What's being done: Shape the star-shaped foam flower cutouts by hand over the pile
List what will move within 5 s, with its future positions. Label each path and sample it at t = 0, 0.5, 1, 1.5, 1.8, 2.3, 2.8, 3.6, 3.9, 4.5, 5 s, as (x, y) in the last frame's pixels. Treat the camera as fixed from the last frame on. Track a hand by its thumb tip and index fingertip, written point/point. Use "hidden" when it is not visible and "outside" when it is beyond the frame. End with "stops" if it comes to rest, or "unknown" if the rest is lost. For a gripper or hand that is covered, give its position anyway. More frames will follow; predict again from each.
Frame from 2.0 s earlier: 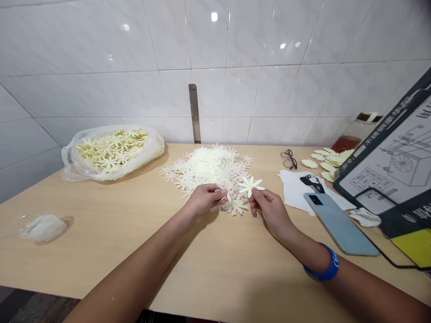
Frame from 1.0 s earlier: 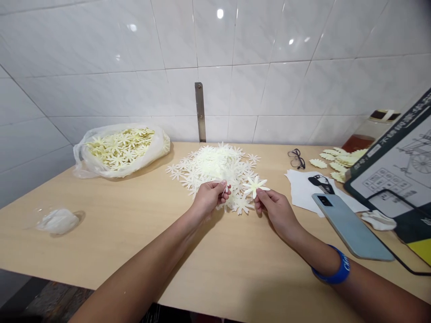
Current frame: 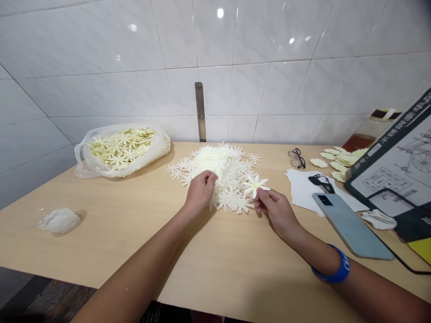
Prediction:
stack of pale yellow flower cutouts: (255, 186) (251, 191) (248, 196) (246, 195) (249, 190) (248, 192) (249, 196) (244, 198) (244, 199) (244, 199) (245, 195)
left hand: (216, 175)/(216, 185) (223, 180)/(226, 176) (245, 197)/(249, 199) (241, 192)/(241, 192) (229, 179)/(226, 184) (225, 178)/(217, 191) (242, 194)/(248, 193) (226, 179)/(223, 180) (232, 176)/(230, 177) (229, 176)/(233, 177) (219, 176)/(222, 185)
right hand: (257, 188)/(256, 203) (253, 191)/(255, 208) (249, 198)/(250, 213) (249, 199)/(249, 212) (251, 194)/(253, 208) (251, 194)/(252, 210) (249, 195)/(252, 212) (249, 196)/(253, 213) (247, 198)/(251, 213) (248, 197)/(253, 215) (248, 197)/(248, 212)

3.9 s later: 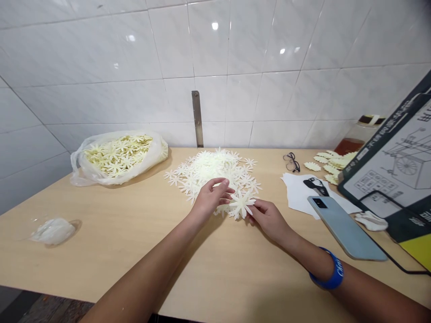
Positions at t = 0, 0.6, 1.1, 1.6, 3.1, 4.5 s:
stack of pale yellow flower cutouts: (242, 204) (242, 204) (242, 200) (244, 201) (246, 195) (245, 197)
left hand: (229, 181)/(227, 182) (226, 182)/(230, 183) (217, 182)/(219, 191) (234, 193)/(242, 191) (226, 186)/(224, 184) (231, 190)/(224, 182)

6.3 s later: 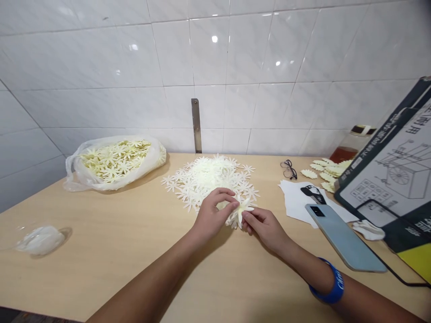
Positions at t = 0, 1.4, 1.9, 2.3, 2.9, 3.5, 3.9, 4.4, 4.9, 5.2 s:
left hand: (235, 201)/(236, 207) (233, 205)/(240, 199) (243, 215)/(249, 213) (239, 210)/(242, 206) (214, 186)/(213, 189) (221, 192)/(219, 189) (225, 197)/(231, 192) (241, 209)/(244, 211) (237, 209)/(240, 212) (218, 190)/(217, 193)

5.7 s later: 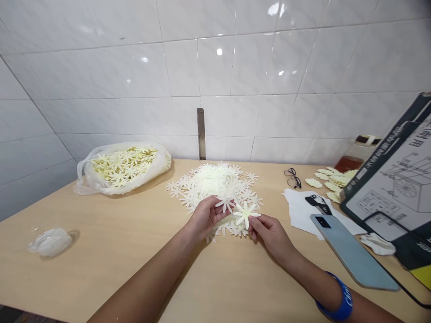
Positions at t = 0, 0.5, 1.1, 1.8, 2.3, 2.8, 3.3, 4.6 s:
left hand: (223, 200)/(224, 200) (226, 201)/(224, 207) (245, 219)/(249, 221) (226, 200)/(225, 198) (240, 214)/(246, 213) (248, 220)/(250, 222) (247, 219)/(252, 224) (239, 207)/(231, 211)

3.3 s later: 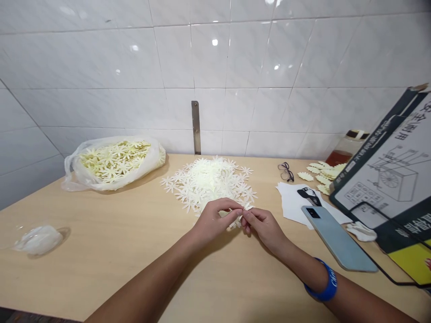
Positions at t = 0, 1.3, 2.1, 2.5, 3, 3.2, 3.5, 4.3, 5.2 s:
left hand: (241, 213)/(246, 217) (233, 202)/(226, 205) (226, 202)/(231, 197) (239, 211)/(241, 213) (217, 196)/(215, 194) (219, 195)/(219, 196) (219, 193)/(222, 194) (241, 212)/(243, 214) (223, 188)/(229, 194)

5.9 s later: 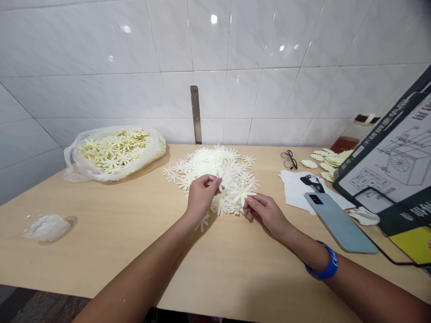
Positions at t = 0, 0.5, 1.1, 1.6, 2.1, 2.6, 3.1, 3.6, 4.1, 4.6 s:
left hand: (222, 179)/(222, 184) (243, 199)/(249, 199) (231, 186)/(232, 190) (228, 183)/(226, 181) (243, 199)/(249, 198) (240, 198)/(246, 198) (243, 195)/(245, 200) (246, 199)/(244, 203) (233, 184)/(228, 187) (224, 180)/(223, 181)

